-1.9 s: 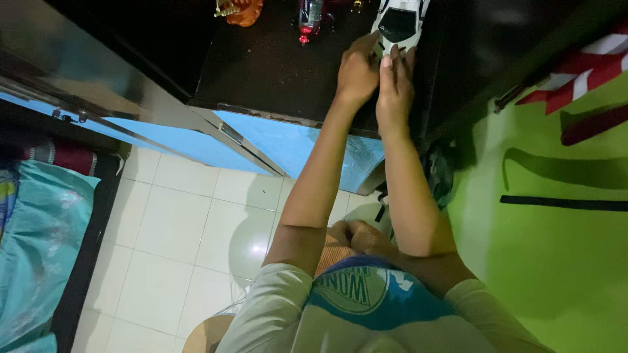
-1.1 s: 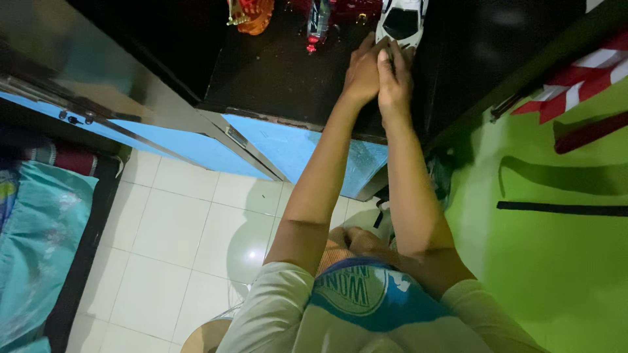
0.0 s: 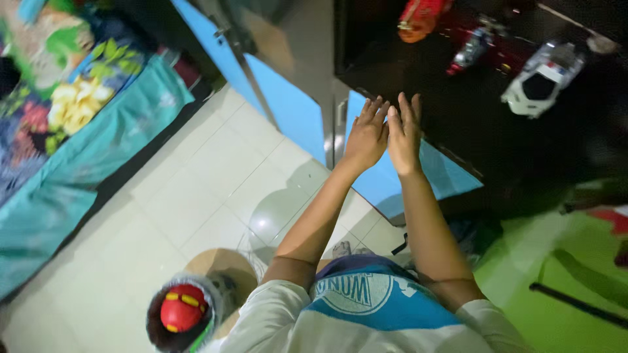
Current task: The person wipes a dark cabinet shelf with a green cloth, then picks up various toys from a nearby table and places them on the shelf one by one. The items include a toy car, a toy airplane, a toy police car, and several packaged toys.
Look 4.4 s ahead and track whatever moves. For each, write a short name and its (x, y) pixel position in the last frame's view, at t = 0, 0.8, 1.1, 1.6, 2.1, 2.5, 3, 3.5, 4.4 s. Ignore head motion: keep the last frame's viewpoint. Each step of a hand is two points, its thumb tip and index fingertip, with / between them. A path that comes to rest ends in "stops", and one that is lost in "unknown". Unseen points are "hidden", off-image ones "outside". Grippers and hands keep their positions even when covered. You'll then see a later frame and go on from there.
left hand: (387, 124)/(387, 103) (279, 233)/(266, 218) (235, 277)/(222, 266) outside outside outside outside outside outside
right hand: (392, 109)/(401, 94) (270, 225)/(269, 205) (222, 273)/(219, 252) outside outside outside outside outside outside

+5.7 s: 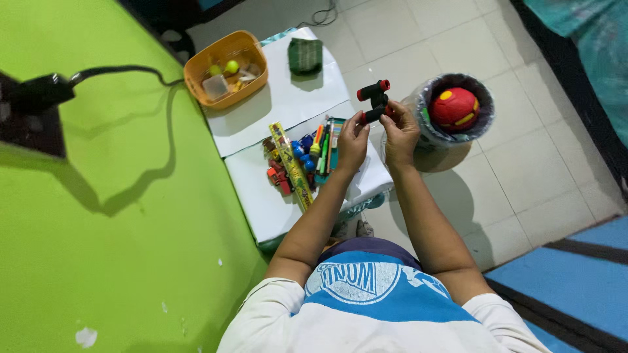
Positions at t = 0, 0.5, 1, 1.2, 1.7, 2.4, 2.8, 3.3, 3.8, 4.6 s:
black and red toy binoculars: (374, 102) (477, 119) outside outside outside hidden hidden hidden hidden hidden
left hand: (367, 127)/(362, 113) (452, 146)/(456, 124) (615, 223)/(627, 202) outside outside outside outside unknown
right hand: (382, 117)/(388, 102) (470, 136)/(490, 122) (615, 209)/outside outside outside outside unknown

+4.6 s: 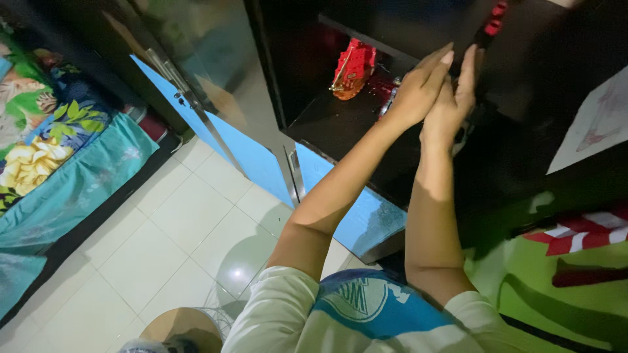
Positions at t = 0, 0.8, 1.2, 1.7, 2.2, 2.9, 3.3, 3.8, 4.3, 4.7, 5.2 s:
left hand: (446, 60)/(449, 46) (337, 134)/(336, 119) (296, 169)/(295, 157) (246, 230)/(247, 218) (189, 303)/(191, 290) outside outside outside outside outside outside
right hand: (447, 70)/(473, 45) (344, 137)/(351, 115) (302, 170)/(306, 149) (255, 228)/(252, 209) (201, 298)/(190, 281) outside outside outside outside outside outside

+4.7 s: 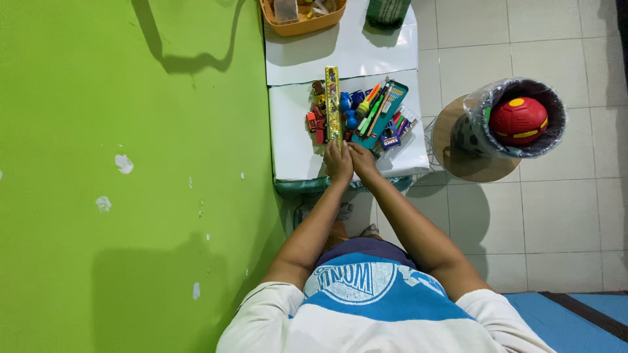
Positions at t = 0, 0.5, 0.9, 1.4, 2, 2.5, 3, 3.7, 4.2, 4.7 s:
long yellow toy package: (333, 111) (332, 107) (333, 105) (337, 107) (361, 91) (474, 96) outside outside outside outside
left hand: (345, 143)/(335, 138) (337, 141)/(330, 139) (338, 139)/(335, 137) (338, 140)/(347, 146) (357, 135)/(360, 127) (422, 144)/(427, 131) (518, 191)/(529, 179) outside outside outside
right hand: (348, 146)/(344, 143) (341, 147)/(336, 146) (343, 144)/(336, 143) (344, 145)/(338, 142) (366, 140)/(359, 129) (432, 153)/(429, 132) (526, 202)/(531, 179) outside outside outside

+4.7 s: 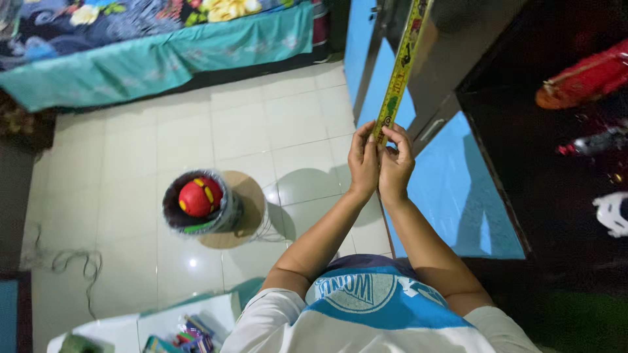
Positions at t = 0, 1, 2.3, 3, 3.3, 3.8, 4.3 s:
long yellow toy package: (403, 67) outside outside outside outside hidden hidden
left hand: (371, 138)/(372, 123) (606, 98)/(622, 80) outside (573, 88)/(576, 66) (491, 109)/(491, 90) (372, 152)/(369, 136) (267, 194)/(260, 181)
right hand: (380, 143)/(384, 130) (608, 111)/outside outside (572, 100)/(605, 80) (495, 118)/(517, 99) (380, 158)/(390, 140) (275, 197)/(276, 176)

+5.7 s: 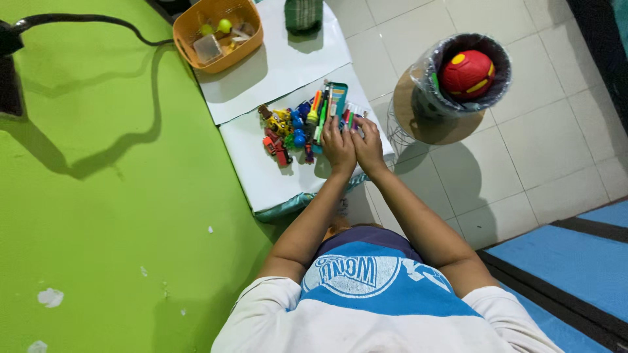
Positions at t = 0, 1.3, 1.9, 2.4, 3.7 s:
yellow and orange toy: (315, 108) (313, 100) (348, 79) (461, 87) outside
left hand: (346, 128)/(336, 116) (315, 113)/(314, 109) (346, 103)/(344, 92) (435, 116)/(441, 99) outside
right hand: (353, 132)/(355, 119) (321, 116)/(320, 109) (354, 109)/(354, 95) (442, 127)/(449, 107) outside

